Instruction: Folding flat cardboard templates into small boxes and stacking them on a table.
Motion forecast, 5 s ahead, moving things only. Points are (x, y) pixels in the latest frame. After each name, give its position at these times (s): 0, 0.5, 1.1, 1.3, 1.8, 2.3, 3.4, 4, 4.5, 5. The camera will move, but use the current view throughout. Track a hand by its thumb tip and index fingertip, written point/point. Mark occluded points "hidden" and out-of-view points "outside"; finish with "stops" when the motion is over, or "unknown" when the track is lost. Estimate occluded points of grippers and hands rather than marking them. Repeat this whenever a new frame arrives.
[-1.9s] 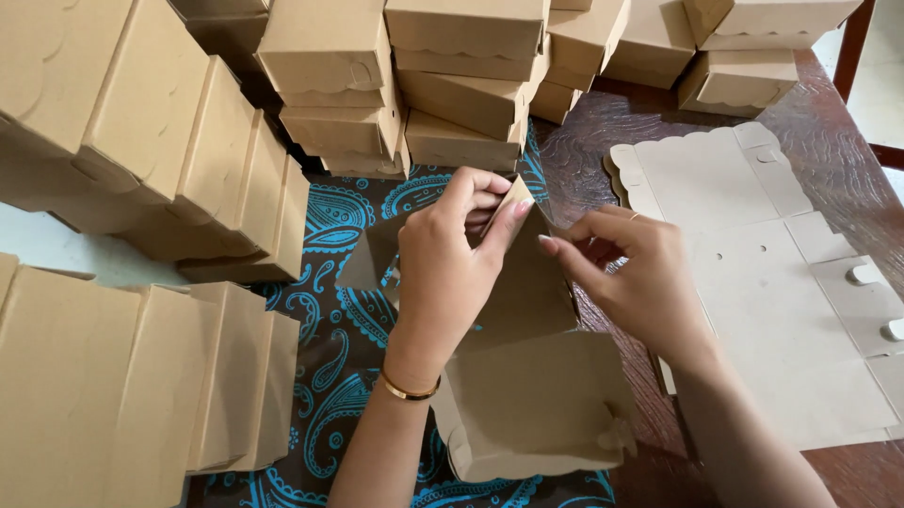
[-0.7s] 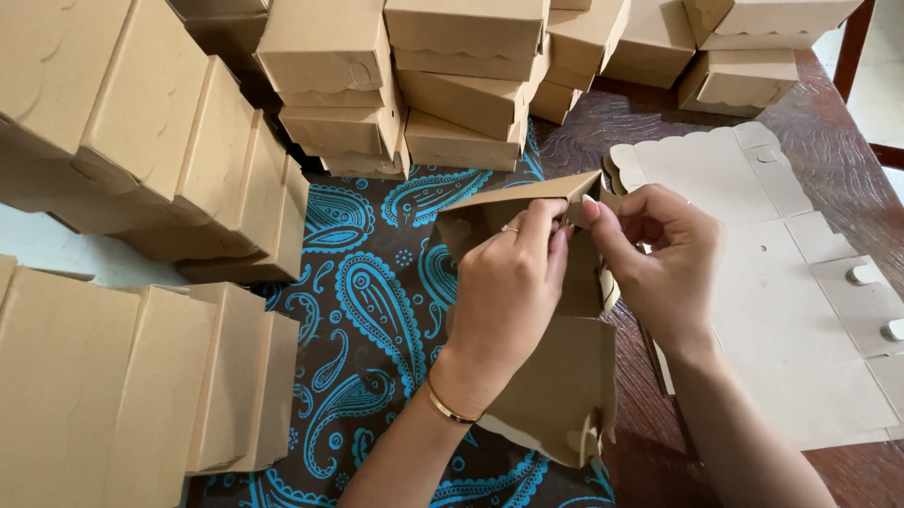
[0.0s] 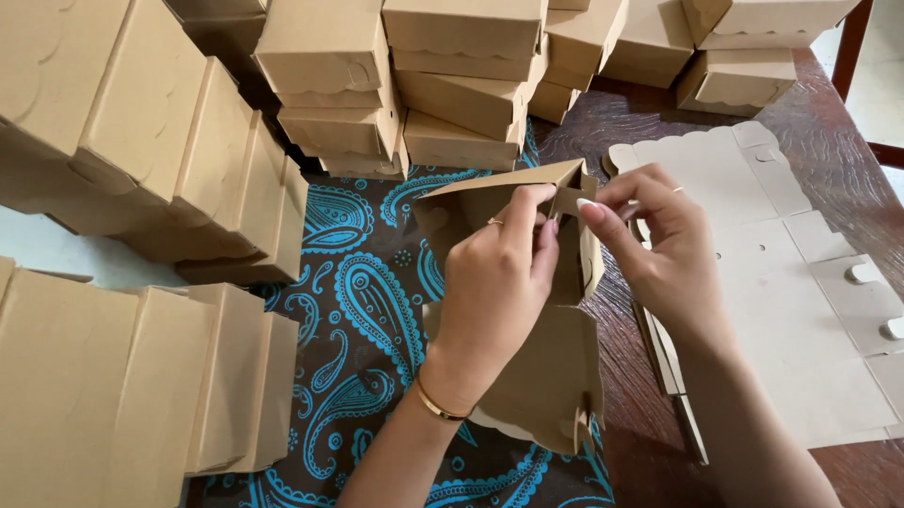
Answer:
brown cardboard box with scalloped lid: (534, 303) (537, 303) (591, 282) (596, 282) (568, 307) (558, 321) (587, 289) (586, 289) (593, 293) (593, 303)
left hand: (543, 224)/(551, 192) (557, 228)/(573, 196) (539, 204)/(539, 201) (445, 171)/(477, 175) (517, 226)/(480, 160) (560, 233)/(505, 167) (562, 224)/(541, 237) (555, 218)/(548, 219) (591, 274)/(564, 168) (583, 282)/(576, 239)
right hand: (584, 205)/(595, 202) (587, 214)/(597, 155) (661, 184)/(660, 142) (700, 171)/(670, 136) (630, 186)/(609, 169) (574, 215)/(564, 243) (616, 187)/(629, 202) (613, 189)/(625, 205) (629, 184)/(628, 192) (674, 165)/(661, 176)

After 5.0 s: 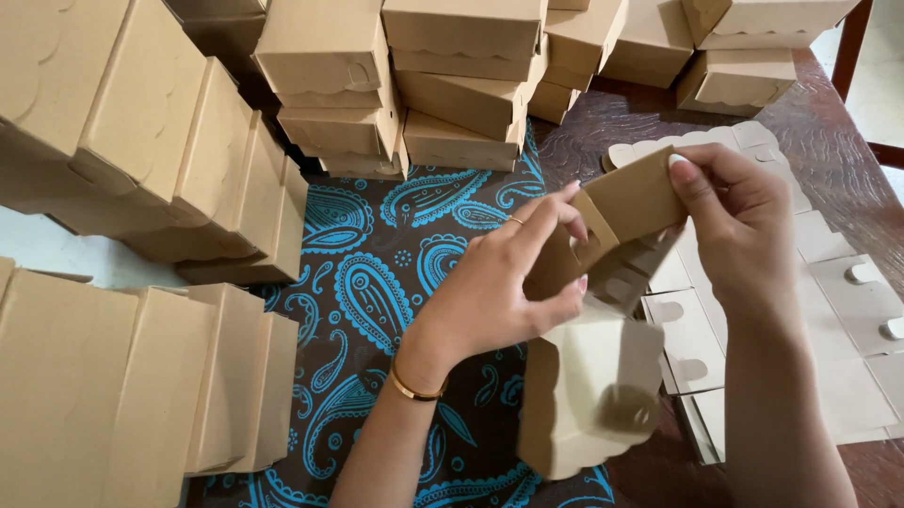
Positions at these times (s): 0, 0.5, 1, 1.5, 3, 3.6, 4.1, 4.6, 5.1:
brown cardboard box with scalloped lid: (593, 303) (568, 293) (565, 293) (572, 289) (580, 286) (574, 275) (528, 251) (583, 246) (604, 274)
left hand: (583, 282)/(576, 239) (572, 221)/(559, 209) (564, 207)/(548, 215) (577, 215)/(557, 222) (587, 214)/(583, 173) (575, 226)/(562, 141) (394, 152)/(380, 120) (462, 177)/(436, 129) (484, 229)/(476, 154)
right hand: (674, 165)/(661, 176) (594, 209)/(598, 189) (575, 225)/(568, 210) (585, 221)/(582, 210) (609, 220)/(592, 203) (582, 257)/(558, 184) (698, 196)/(720, 122) (744, 241)/(709, 172) (768, 330)/(768, 214)

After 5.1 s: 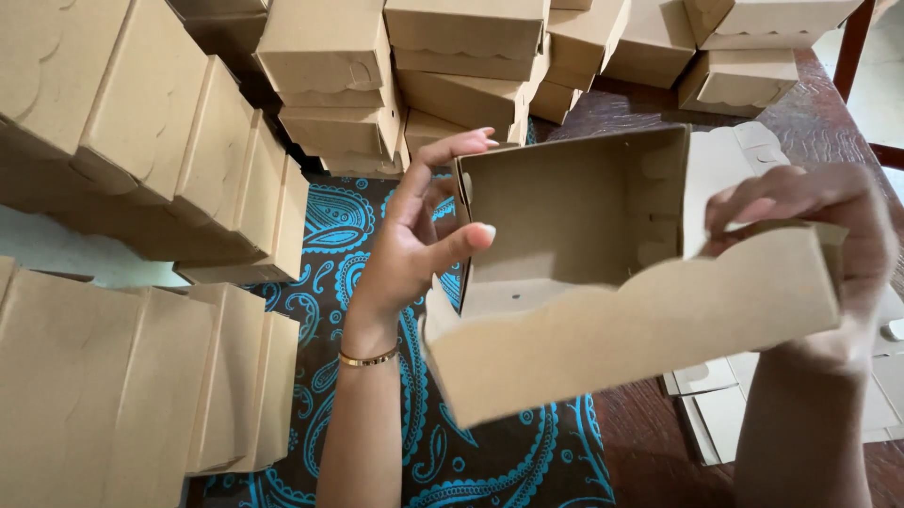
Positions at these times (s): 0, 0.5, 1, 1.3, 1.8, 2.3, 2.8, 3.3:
brown cardboard box with scalloped lid: (607, 275) (615, 248) (615, 237) (615, 230) (593, 232) (599, 214) (596, 236) (526, 296)
left hand: (487, 229)/(479, 154) (482, 225)/(503, 170) (509, 257)/(511, 170) (530, 250)/(510, 174) (523, 268)/(499, 187) (539, 258)/(526, 181) (525, 245)/(507, 160) (507, 276)/(512, 173)
right hand: (772, 331)/(771, 215) (752, 256)/(770, 177) (715, 235)/(737, 193) (734, 221)/(734, 196) (718, 212)/(706, 217) (724, 176)/(686, 161) (731, 199)/(648, 137) (614, 341)/(577, 249)

